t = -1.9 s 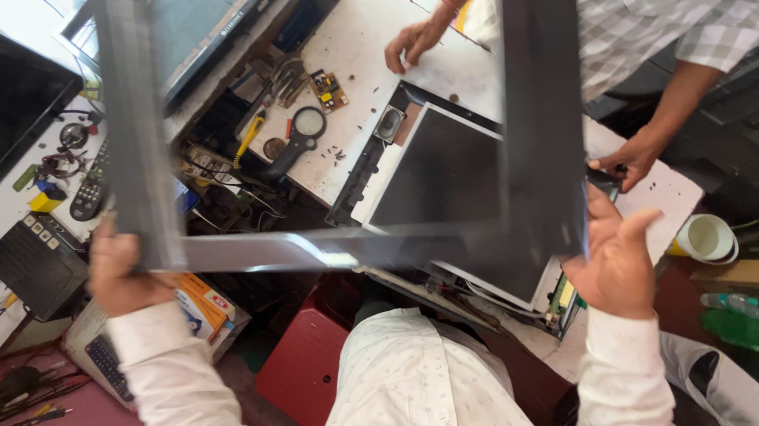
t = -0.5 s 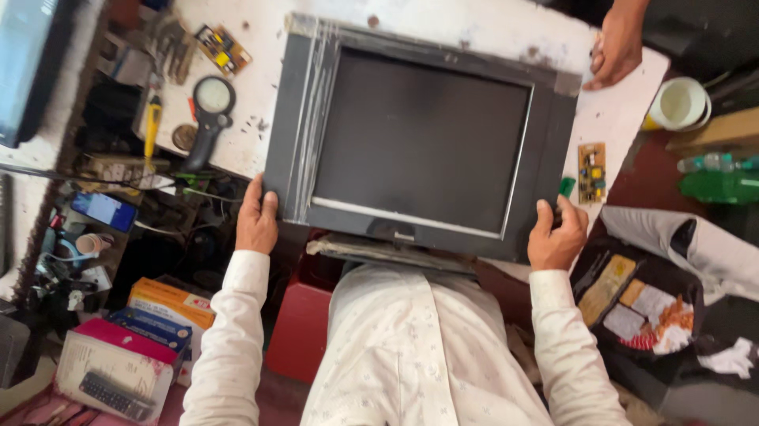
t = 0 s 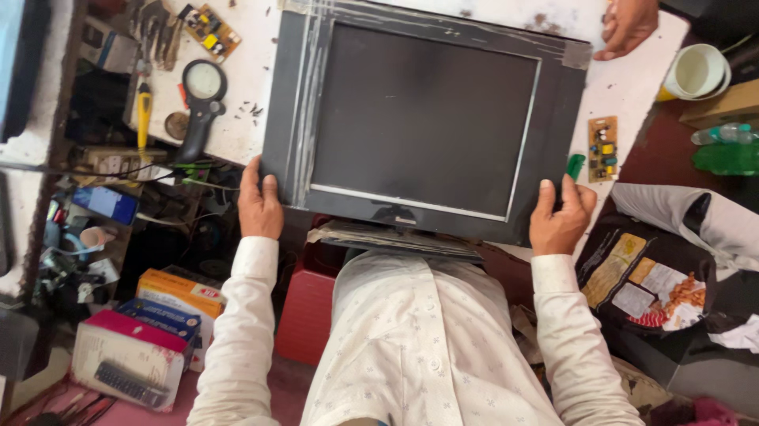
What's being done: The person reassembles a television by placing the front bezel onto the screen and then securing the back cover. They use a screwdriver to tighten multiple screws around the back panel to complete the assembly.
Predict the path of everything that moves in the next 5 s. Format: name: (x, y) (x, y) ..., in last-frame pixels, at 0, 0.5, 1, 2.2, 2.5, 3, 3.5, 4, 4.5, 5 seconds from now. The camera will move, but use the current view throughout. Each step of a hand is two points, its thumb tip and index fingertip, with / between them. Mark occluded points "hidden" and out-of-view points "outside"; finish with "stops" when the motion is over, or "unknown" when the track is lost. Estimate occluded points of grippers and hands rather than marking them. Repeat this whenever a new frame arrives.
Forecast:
black TV front bezel frame: (425, 121) (429, 116) (426, 127) (431, 122) (427, 133) (425, 116) (429, 115) (429, 118) (418, 134) (418, 139)
left hand: (269, 176)/(258, 155) (270, 173)/(258, 154) (304, 177)/(266, 146) (348, 223)/(346, 171) (313, 167)/(256, 137) (305, 155)/(258, 139) (303, 151)/(262, 139) (298, 149)/(267, 145) (292, 125)/(285, 115) (300, 87)/(280, 78)
right hand: (545, 184)/(565, 177) (546, 180)/(566, 174) (534, 185)/(560, 168) (471, 237)/(485, 202) (529, 200)/(568, 179) (543, 187)/(565, 173) (545, 185)/(565, 169) (543, 188)/(560, 186) (534, 171)/(534, 166) (540, 113)/(560, 106)

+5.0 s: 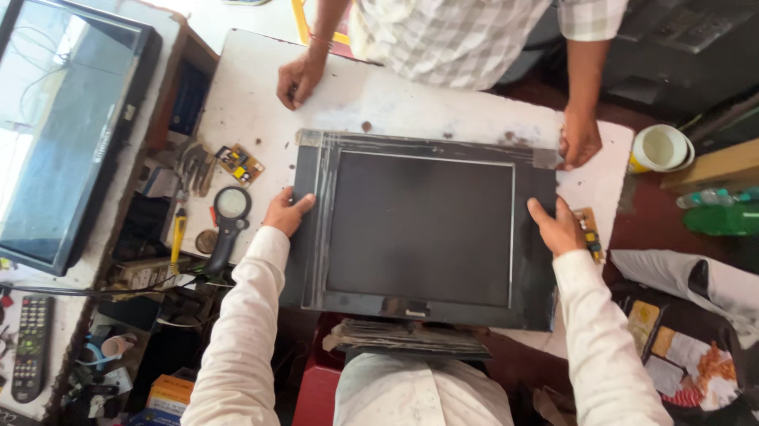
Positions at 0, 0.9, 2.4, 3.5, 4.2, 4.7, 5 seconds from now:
black TV front bezel frame: (421, 230) (435, 225) (410, 224) (86, 378) (62, 391) (27, 367) (64, 341)
left hand: (313, 193)/(296, 185) (330, 230)/(287, 205) (296, 256)/(248, 239) (181, 339)/(197, 307) (191, 342)/(208, 314) (195, 344)/(215, 310) (210, 336)/(226, 304)
right hand: (529, 200)/(547, 191) (513, 232)/(566, 195) (550, 271)/(572, 240) (429, 147)/(428, 131) (400, 259)/(395, 207) (389, 314)/(383, 275) (389, 310)/(388, 273)

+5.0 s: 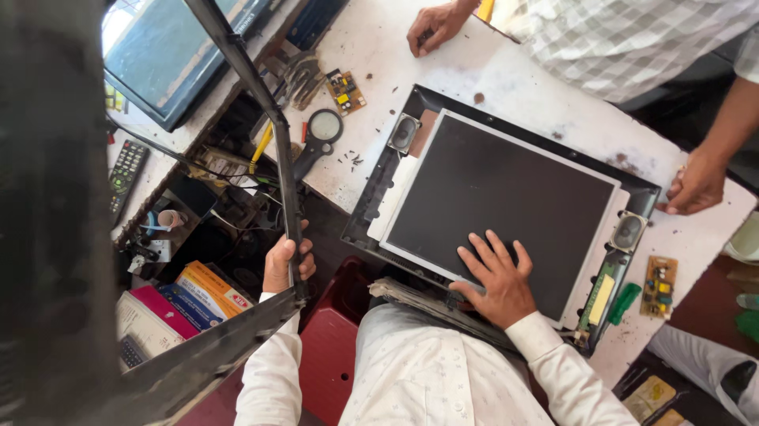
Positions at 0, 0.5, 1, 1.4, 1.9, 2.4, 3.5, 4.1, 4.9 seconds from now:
black TV front bezel frame: (178, 195) (476, 183) (509, 210) (500, 215) (500, 214) (503, 209) (495, 214) (493, 224) (496, 225)
left hand: (288, 242)/(304, 223) (330, 212)/(317, 187) (401, 209)/(363, 169) (400, 209)/(363, 172) (404, 211)/(364, 174) (401, 211)/(364, 171) (392, 167)/(374, 149) (394, 165)/(379, 158) (417, 133)/(400, 105)
right hand: (453, 285)/(464, 250) (672, 301)/(594, 265) (658, 324)/(648, 307) (602, 302)/(622, 301) (598, 301)/(623, 302) (611, 295)/(630, 296) (621, 269)/(621, 263) (621, 243)/(617, 242) (634, 193)/(652, 192)

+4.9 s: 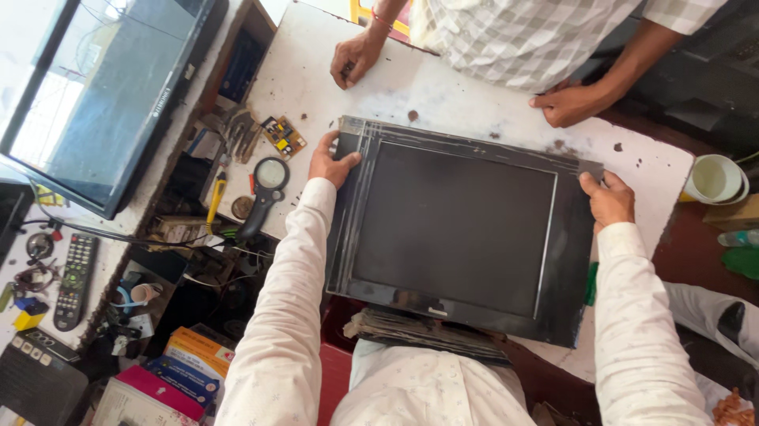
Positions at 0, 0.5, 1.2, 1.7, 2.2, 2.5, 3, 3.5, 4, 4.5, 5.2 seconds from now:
black TV front bezel frame: (458, 231) (453, 227) (452, 227) (455, 233) (455, 218) (452, 219) (464, 222) (468, 221) (465, 217) (467, 221) (406, 183)
black LCD television body with stand: (458, 232) (458, 232) (458, 232) (458, 232) (456, 220) (453, 221) (465, 225) (468, 225) (464, 220) (467, 225) (411, 190)
left hand: (360, 156)/(337, 131) (424, 148)/(414, 126) (434, 129)/(427, 131) (429, 145)/(421, 127) (331, 256)/(328, 244) (332, 259)/(332, 245) (345, 280)/(346, 268) (360, 283)/(357, 272) (375, 286)/(368, 271) (381, 288)/(371, 272) (341, 276)/(321, 258)
right hand: (582, 173)/(600, 167) (497, 160)/(509, 141) (495, 142)/(500, 142) (502, 157)/(518, 144) (562, 302)/(563, 285) (559, 305)/(556, 290) (545, 320)/(547, 307) (544, 317)/(551, 305) (520, 312)/(523, 310) (522, 313)/(522, 307) (479, 297)/(451, 304)

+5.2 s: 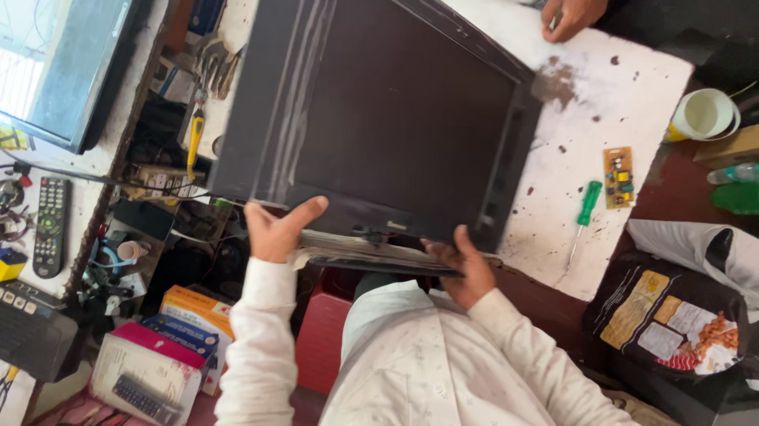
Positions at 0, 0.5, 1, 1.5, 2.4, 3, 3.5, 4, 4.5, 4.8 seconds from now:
black TV front bezel frame: (385, 106) (331, 72) (483, 140) hidden hidden hidden hidden hidden hidden hidden
black LCD television body with stand: (389, 109) (331, 76) (447, 117) (586, 164) (464, 129) (450, 141) (434, 147) (433, 146) (431, 141) (439, 152)
left hand: (320, 199)/(300, 184) (300, 201)/(263, 159) (397, 279)/(327, 193) (534, 313)/(513, 269) (517, 271)/(509, 235) (381, 224)/(353, 236) (368, 220)/(348, 231) (319, 181)/(285, 156) (324, 179)/(291, 146) (339, 142)/(303, 134)
right hand: (466, 226)/(439, 237) (385, 201)/(378, 228) (543, 108)/(479, 121) outside/(724, 138) (564, 177)/(562, 161) (554, 183)/(549, 168) (541, 202)/(538, 190) (536, 196)/(543, 198) (534, 191)/(550, 201) (544, 158)/(567, 169)

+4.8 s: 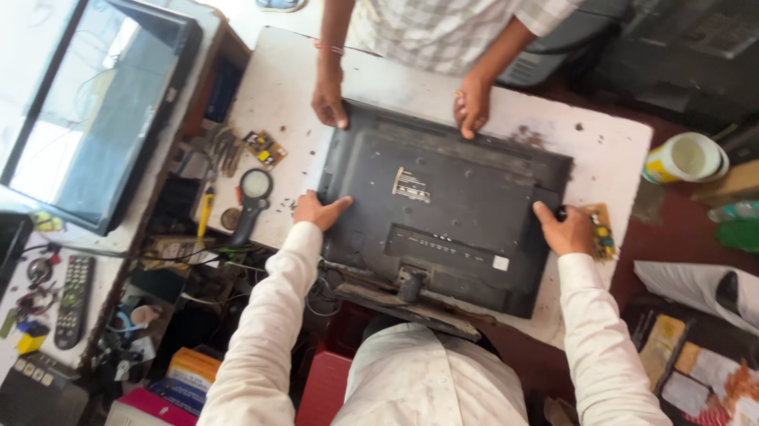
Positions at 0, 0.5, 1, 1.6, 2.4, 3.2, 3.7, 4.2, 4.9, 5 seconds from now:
black LCD television body with stand: (439, 207) (447, 213) (439, 221) (437, 224) (442, 209) (438, 201) (437, 202) (439, 199) (440, 224) (443, 225)
left hand: (348, 204)/(316, 198) (358, 165)/(327, 161) (357, 146)/(332, 148) (361, 140)/(354, 143) (350, 109)/(341, 110) (363, 91)/(345, 99) (420, 159)/(404, 132) (421, 163)/(423, 127) (427, 155)/(420, 138) (426, 155)/(420, 138)
right hand: (536, 208)/(560, 215) (536, 199)/(559, 201) (547, 211)/(552, 202) (576, 186)/(576, 184) (580, 188)/(593, 177) (571, 178)/(585, 186) (536, 178)/(554, 155) (494, 171)/(500, 140) (477, 173)/(483, 152) (476, 173)/(482, 152)

